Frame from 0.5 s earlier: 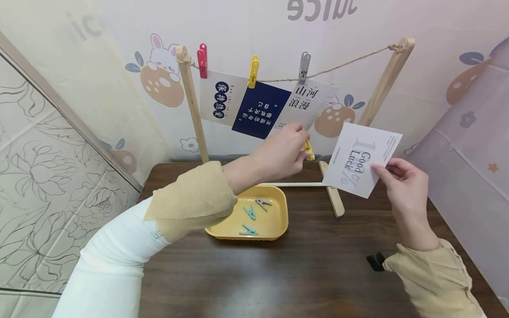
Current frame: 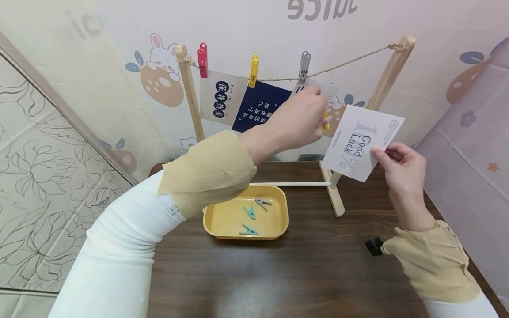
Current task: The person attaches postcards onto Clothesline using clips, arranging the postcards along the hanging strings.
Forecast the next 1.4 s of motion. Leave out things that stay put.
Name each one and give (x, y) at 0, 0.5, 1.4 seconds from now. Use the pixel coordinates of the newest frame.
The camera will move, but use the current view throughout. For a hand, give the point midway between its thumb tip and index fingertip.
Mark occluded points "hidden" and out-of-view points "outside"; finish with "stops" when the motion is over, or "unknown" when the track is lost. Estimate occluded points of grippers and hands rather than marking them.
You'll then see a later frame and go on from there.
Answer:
white Good Luck postcard: (363, 143) (360, 133) (363, 114)
yellow clothespin: (325, 122) (338, 101) hidden
left hand: (333, 119) (346, 91) (360, 45)
right hand: (384, 147) (380, 138) (377, 121)

